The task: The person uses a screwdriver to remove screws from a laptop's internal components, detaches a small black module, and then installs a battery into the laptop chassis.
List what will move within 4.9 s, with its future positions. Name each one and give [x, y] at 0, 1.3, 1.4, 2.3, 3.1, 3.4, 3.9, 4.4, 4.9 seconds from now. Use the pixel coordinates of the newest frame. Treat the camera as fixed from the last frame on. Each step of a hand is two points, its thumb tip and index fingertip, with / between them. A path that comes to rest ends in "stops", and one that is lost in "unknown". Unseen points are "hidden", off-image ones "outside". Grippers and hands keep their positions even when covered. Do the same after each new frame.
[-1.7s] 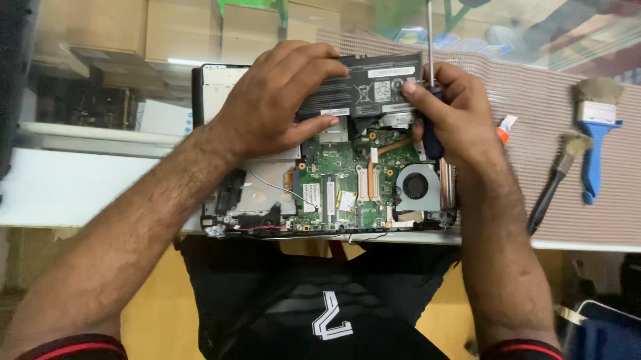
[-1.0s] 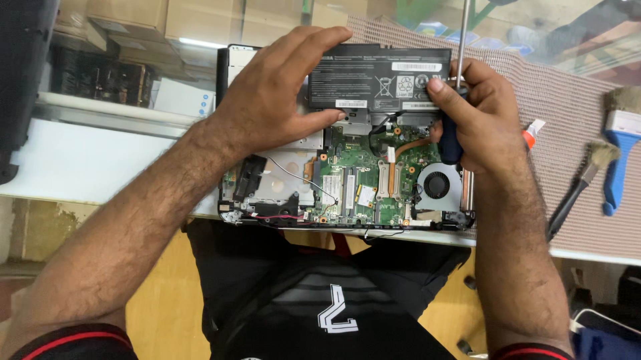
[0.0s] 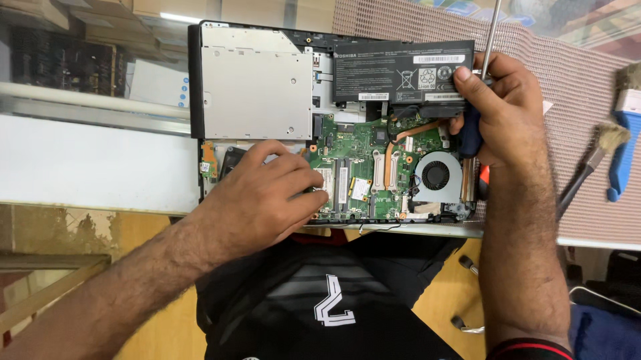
black laptop battery: [403, 72] [415, 83] [417, 83] [420, 85] [418, 85] [406, 88] [286, 137] [356, 73] [381, 66]
screwdriver with dark blue handle: [484, 72] [505, 92] [508, 93] [510, 96] [510, 95] [503, 95] [379, 110] [452, 60] [460, 62]
left hand: [318, 196]/[317, 199] [314, 188]/[317, 184] [315, 188]/[318, 183] [297, 184]/[301, 179] [287, 219]/[287, 207] [272, 223]/[259, 197] [237, 205]/[189, 110] [316, 118]/[285, 42] [340, 92]/[324, 38]
right hand: [456, 71]/[456, 71] [475, 84]/[481, 83] [478, 84]/[482, 83] [482, 87]/[485, 83] [482, 86]/[489, 83] [474, 89]/[480, 87] [352, 127]/[359, 120] [418, 66]/[419, 61] [430, 76]/[433, 72]

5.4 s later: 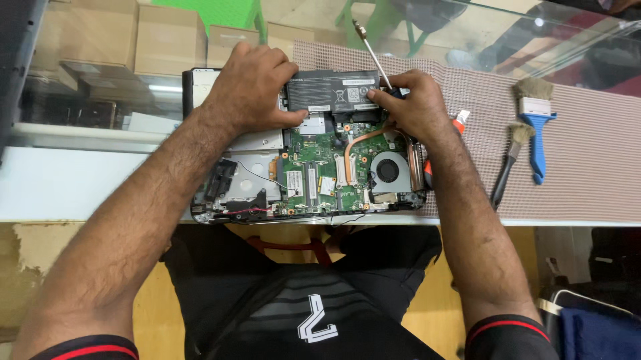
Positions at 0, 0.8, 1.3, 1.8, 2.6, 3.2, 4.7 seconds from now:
screwdriver with dark blue handle: [387, 82] [389, 82] [390, 80] [383, 89] [390, 69] [391, 68] [381, 81]
left hand: [306, 116]/[290, 77] [308, 113]/[297, 71] [307, 119]/[299, 73] [306, 127]/[301, 84] [306, 125]/[304, 80] [305, 113]/[309, 66] [307, 118]/[310, 81]
right hand: [369, 94]/[377, 88] [370, 103]/[380, 92] [372, 103]/[379, 89] [373, 110]/[379, 101] [365, 91]/[375, 88] [369, 91]/[376, 78] [365, 99]/[370, 79]

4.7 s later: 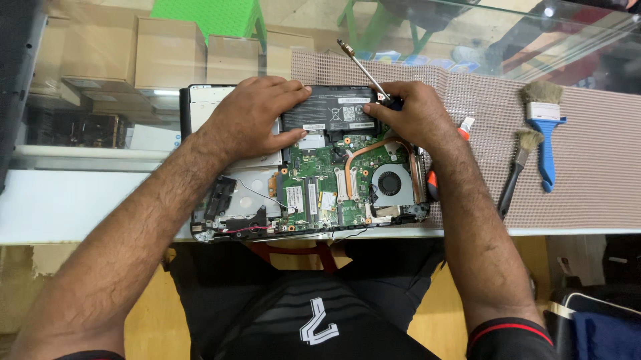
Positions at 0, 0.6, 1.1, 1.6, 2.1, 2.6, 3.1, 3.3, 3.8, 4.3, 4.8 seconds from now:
black laptop battery: [327, 110] [328, 110] [328, 109] [331, 110] [326, 107] [332, 107] [339, 102] [342, 97] [336, 115] [328, 118] [329, 110]
screwdriver with dark blue handle: [381, 91] [377, 91] [376, 92] [392, 90] [385, 88] [380, 86] [398, 77] [399, 74] [387, 113] [381, 111] [378, 114]
left hand: [306, 132]/[308, 95] [306, 133]/[307, 97] [306, 134]/[307, 95] [329, 123]/[331, 90] [324, 120]/[333, 80] [341, 107]/[355, 82] [333, 110]/[339, 61] [316, 107]/[320, 90] [318, 130]/[322, 131] [324, 147]/[336, 112] [323, 138]/[336, 125]
right hand: [365, 110]/[370, 89] [364, 113]/[368, 91] [364, 113]/[367, 91] [377, 104]/[386, 75] [370, 105]/[377, 82] [364, 110]/[368, 88] [377, 95]/[385, 86] [379, 99]/[388, 88] [383, 142]/[380, 126] [375, 140]/[376, 124] [371, 139]/[374, 125]

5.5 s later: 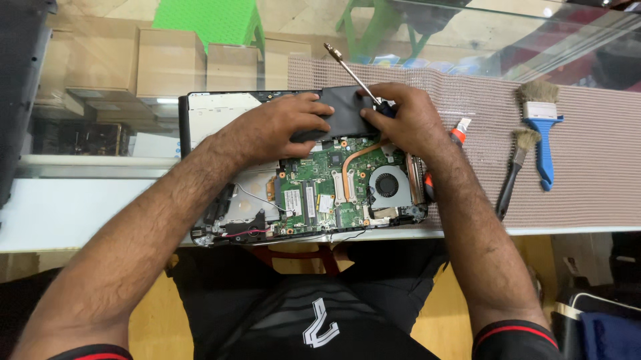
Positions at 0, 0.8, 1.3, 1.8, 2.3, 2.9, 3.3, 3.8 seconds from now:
black laptop battery: [329, 114] [312, 114] [320, 114] [329, 113] [327, 116] [323, 116] [314, 106] [411, 65]
screwdriver with dark blue handle: [373, 98] [357, 103] [367, 97] [368, 102] [347, 115] [337, 117] [303, 120] [479, 59]
left hand: [315, 145]/[327, 131] [289, 128]/[292, 102] [202, 121]/[184, 85] [214, 123]/[208, 92] [215, 124]/[211, 93] [214, 124]/[212, 93] [214, 124]/[208, 89] [256, 116]/[223, 55]
right hand: [366, 112]/[361, 92] [351, 119]/[348, 99] [360, 121]/[358, 96] [366, 122]/[367, 99] [341, 134]/[333, 109] [325, 143]/[320, 94] [317, 141]/[293, 80] [410, 97]/[469, 24]

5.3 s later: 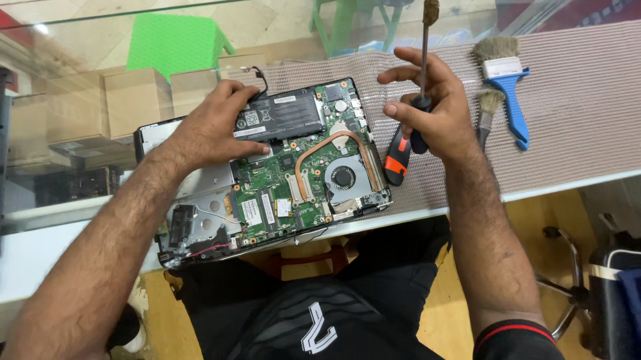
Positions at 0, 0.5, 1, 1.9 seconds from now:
screwdriver with dark blue handle: [423, 82] [411, 85] [414, 96] [429, 152]
left hand: [268, 155]/[257, 88] [267, 156]/[262, 94] [268, 157]/[253, 82] [263, 150]/[262, 102]
right hand: [384, 108]/[398, 53] [377, 109]/[382, 67] [385, 124]/[390, 79] [400, 169]/[407, 137]

